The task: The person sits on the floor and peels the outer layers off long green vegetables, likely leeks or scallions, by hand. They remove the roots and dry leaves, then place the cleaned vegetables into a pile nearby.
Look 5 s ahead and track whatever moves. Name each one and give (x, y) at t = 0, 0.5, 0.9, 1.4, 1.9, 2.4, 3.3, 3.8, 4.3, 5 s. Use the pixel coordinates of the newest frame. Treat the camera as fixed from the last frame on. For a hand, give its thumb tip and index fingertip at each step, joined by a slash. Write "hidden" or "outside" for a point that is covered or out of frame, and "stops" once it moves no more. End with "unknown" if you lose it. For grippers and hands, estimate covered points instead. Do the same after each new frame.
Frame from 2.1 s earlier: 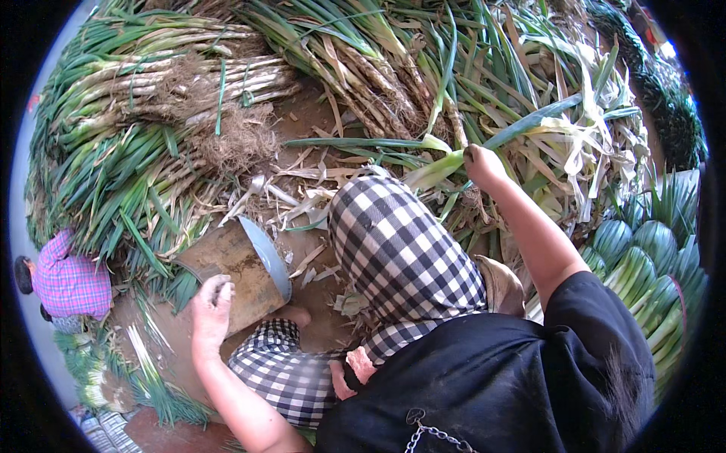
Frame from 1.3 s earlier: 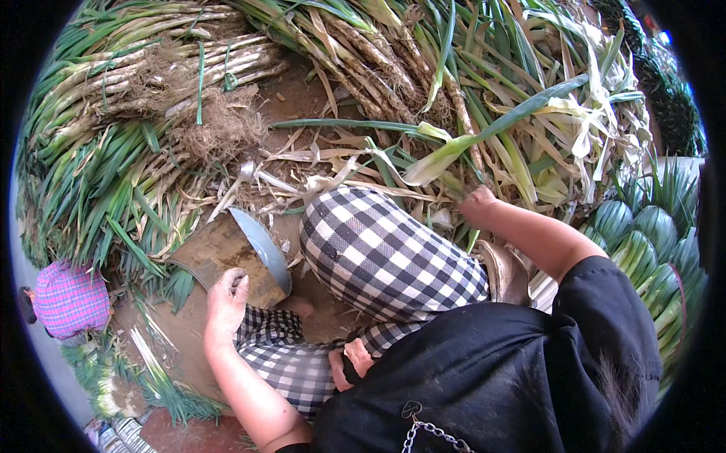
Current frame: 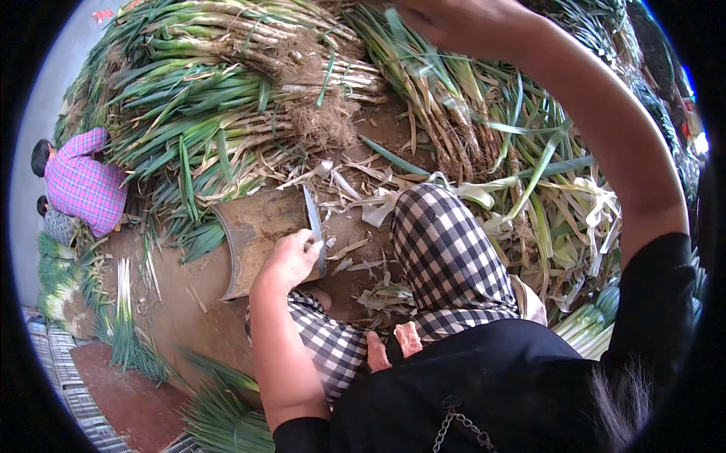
slender long green onion: (485, 108) (485, 108) (508, 136) (554, 142) (545, 84) (306, 167) (316, 160) (218, 187) (235, 208) (196, 287)
left hand: (318, 246)/(312, 242) (336, 259)/(324, 252) (341, 246)/(331, 239) (371, 212)/(362, 207) (368, 147)/(375, 137) (303, 149)/(320, 134) (307, 141)/(331, 135) (202, 183)/(219, 164) (220, 197)/(237, 182) (170, 247)/(176, 239)
right hand: (418, 9)/(398, 3) (436, 54)/(439, 41) (520, 191)/(526, 191) (577, 190)/(574, 186) (642, 251)/(617, 209) (389, 172)/(393, 144) (394, 139)/(387, 117) (512, 140)/(513, 123) (411, 176)/(386, 139) (346, 249)/(349, 282)

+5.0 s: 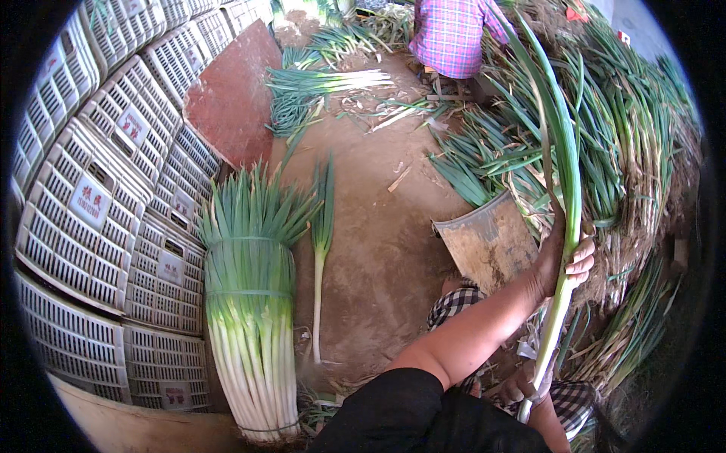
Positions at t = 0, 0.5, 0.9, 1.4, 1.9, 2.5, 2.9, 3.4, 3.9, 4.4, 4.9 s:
curved metal bundling trough: (490, 243) (490, 243) (490, 243) (490, 243) (490, 243) (490, 243) (490, 243) (490, 243) (488, 262) (506, 257) (625, 243)
slender long green onion: (567, 266) (586, 271) (538, 262) (560, 304) (570, 310) (526, 231) (336, 206) (362, 245) stops
left hand: (557, 207)/(587, 232) (591, 260)/(589, 260) (529, 216)/(532, 225) (545, 230)/(537, 239) (550, 250)/(543, 258) (541, 181)/(534, 186) (352, 180)/(346, 188) (399, 275)/(395, 267) (434, 277)/(424, 286) (445, 279)/(436, 279) (600, 273)/(598, 259)
right hand: (557, 355)/(531, 365) (572, 342)/(554, 335) (531, 343)/(512, 337) (537, 402)/(519, 400) (521, 452)/(507, 449) unknown

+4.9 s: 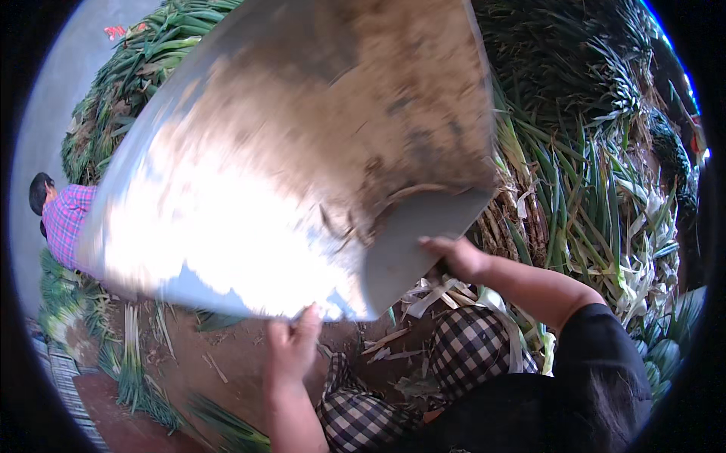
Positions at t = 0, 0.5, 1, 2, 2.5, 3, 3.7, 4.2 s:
long green onion with bushy roots: hidden hidden hidden (525, 199) (547, 197) (574, 248) (614, 264) (570, 331)
left hand: (309, 307)/(296, 285) (413, 375)/(408, 361) (312, 316)/(293, 303) (316, 423)/(325, 424) (268, 383)/(265, 377) unknown
right hand: (426, 237)/(413, 255) (430, 123)/(425, 121) (473, 311)/(468, 318) (528, 237)/(538, 225) (558, 244)/(552, 248) (586, 298)/(573, 307) (596, 337)/(592, 317) (595, 448)/(593, 428)

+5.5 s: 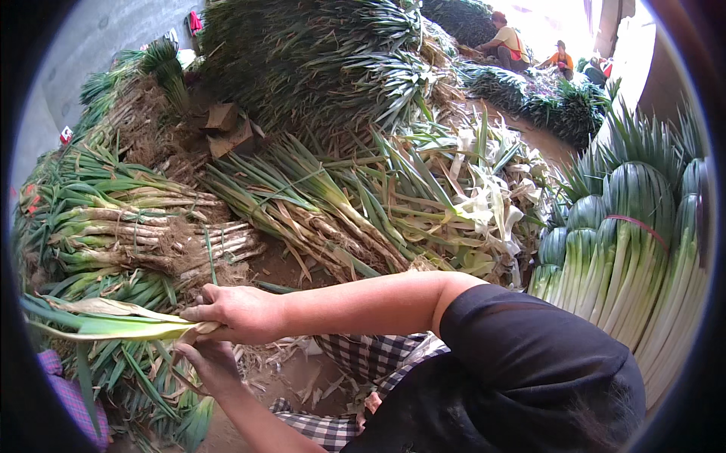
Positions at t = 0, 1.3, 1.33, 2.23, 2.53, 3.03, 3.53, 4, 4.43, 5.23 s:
long green onion with bushy roots: (198, 331) (211, 387) (206, 391) (189, 305) (217, 336) (232, 365) (212, 371) (202, 404) (213, 395) (218, 426)
left hand: (184, 347)/(190, 317) (141, 408)/(150, 384) (140, 407)/(148, 382) (283, 354)/(290, 344) (240, 352)/(241, 345) (177, 395)/(180, 373) (160, 399)/(166, 382) (151, 432)/(158, 413) (172, 400)/(160, 383) outside/(163, 439)
right hand: (211, 343)/(188, 313) (485, 199)/(486, 201) (486, 203)/(489, 199) (285, 388)/(277, 376) (310, 374)/(305, 357) (289, 387)/(263, 353) (231, 374)/(233, 363) (381, 221)/(377, 201) (198, 406)/(206, 393) (433, 129)/(435, 126)

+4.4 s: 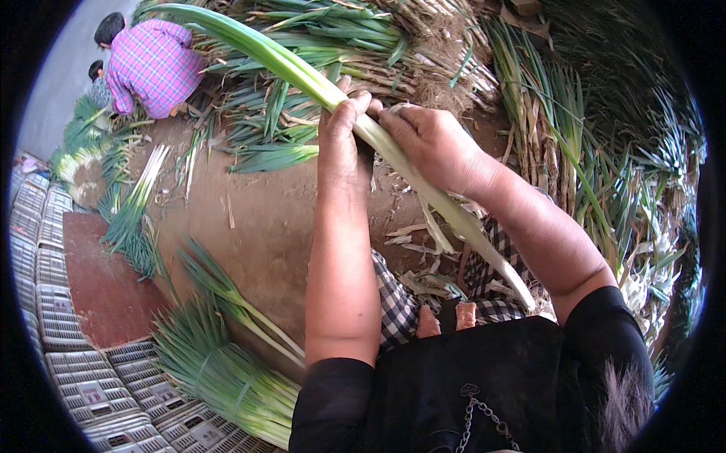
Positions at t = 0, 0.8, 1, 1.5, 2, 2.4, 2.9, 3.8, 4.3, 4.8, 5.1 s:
long green onion with bushy roots: (380, 142) (345, 166) (345, 175) (304, 204) (319, 182) (326, 174) (278, 182) (244, 274) stops
thick green onion with fanned leaves: hidden hidden hidden hidden hidden hidden hidden (627, 161) (588, 165) (622, 146) (638, 198)
left hand: (358, 98)/(349, 81) (238, 130)/(268, 124) (234, 134)/(266, 113) (210, 175)/(243, 120) (233, 137)/(294, 97) (275, 114)/(285, 126) (248, 154)/(251, 164) (630, 373)/(616, 340) (650, 230)/(637, 237) (667, 240)/(656, 246) (561, 195)/(562, 199)
right hand: (385, 128)/(393, 130) (666, 209)/(668, 209) (640, 221)/(646, 207) (411, 267)/(399, 257) (397, 239)/(390, 244) (413, 262)/(397, 268) (611, 268)/(604, 262) (532, 232)/(536, 226) (557, 224)/(569, 216) (583, 207)/(580, 217) (629, 261)/(625, 256)

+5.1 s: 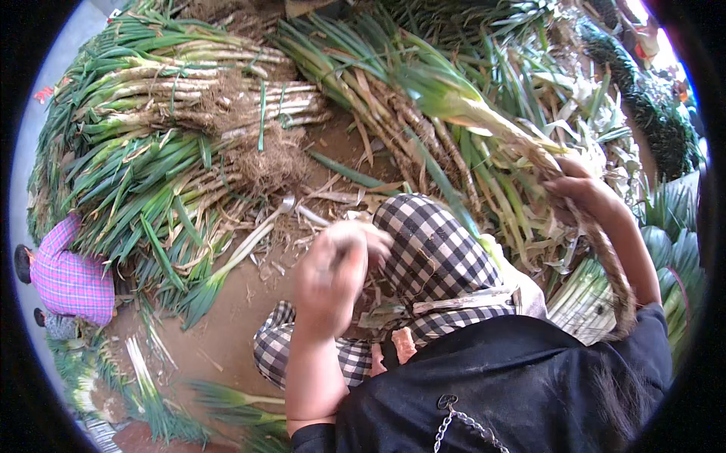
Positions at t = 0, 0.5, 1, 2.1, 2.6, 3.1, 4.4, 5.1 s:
thick green onion with fanned leaves: (505, 130) (285, 295) (224, 296) (186, 361) (185, 383) (229, 349) (241, 310) (218, 332)
left hand: (368, 253)/(377, 250) (242, 215)/(283, 168) (173, 310)/(184, 271) (163, 349)/(158, 319) (338, 355)/(362, 350) (211, 290)/(221, 275) (169, 378)/(179, 348) (164, 391)/(172, 357)
right hand: (551, 183)/(543, 174) (561, 319)/(544, 273) (206, 268)/(216, 258) (338, 332)/(324, 299) (317, 263)/(312, 261) (392, 312)/(393, 309) (495, 109)/(495, 119) (234, 376)/(243, 358)

